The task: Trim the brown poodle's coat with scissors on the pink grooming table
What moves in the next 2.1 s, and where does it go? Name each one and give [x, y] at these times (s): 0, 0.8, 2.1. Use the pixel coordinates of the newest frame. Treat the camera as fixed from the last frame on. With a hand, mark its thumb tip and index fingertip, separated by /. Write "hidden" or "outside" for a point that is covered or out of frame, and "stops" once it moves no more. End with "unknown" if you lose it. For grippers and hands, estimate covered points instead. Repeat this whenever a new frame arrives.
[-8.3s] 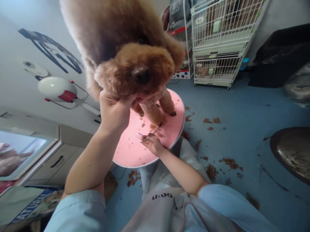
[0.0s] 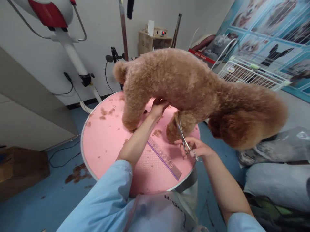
curved steel grooming scissors: [184, 140] [181, 148] [176, 154]
right hand: [194, 157]/[175, 147] [187, 166]/[173, 153] [182, 167]/[170, 160]

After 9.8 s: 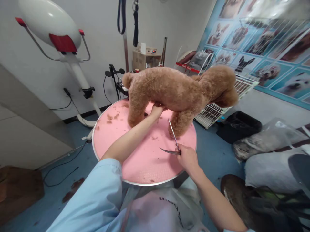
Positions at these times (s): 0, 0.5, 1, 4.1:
curved steel grooming scissors: [171, 152] [172, 148] [163, 156] [176, 148]
purple grooming comb: [174, 135] [175, 133] [162, 148] [163, 153]
left hand: [167, 100]/[167, 101] [170, 100]/[168, 101] [169, 103]/[166, 102] [172, 107]/[169, 106]
right hand: [178, 150]/[177, 149] [180, 151]/[177, 150] [167, 158]/[170, 161] [185, 155]/[173, 153]

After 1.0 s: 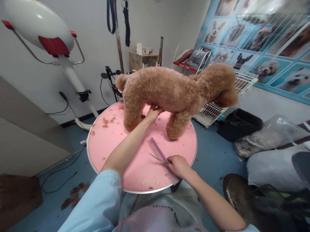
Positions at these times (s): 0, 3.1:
curved steel grooming scissors: [162, 160] [175, 152]
purple grooming comb: [160, 151] [162, 158]
right hand: [166, 162]/[169, 166] [184, 160]/[171, 158]

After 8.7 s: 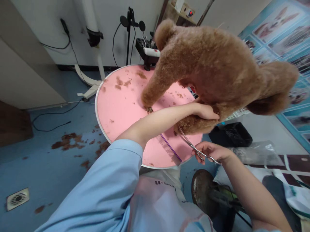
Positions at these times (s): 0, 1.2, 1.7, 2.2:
curved steel grooming scissors: [195, 148] [189, 150] [188, 150] [185, 155]
right hand: [210, 162]/[192, 155] [195, 163]/[186, 156] [193, 160]/[183, 152] [193, 171]/[183, 163]

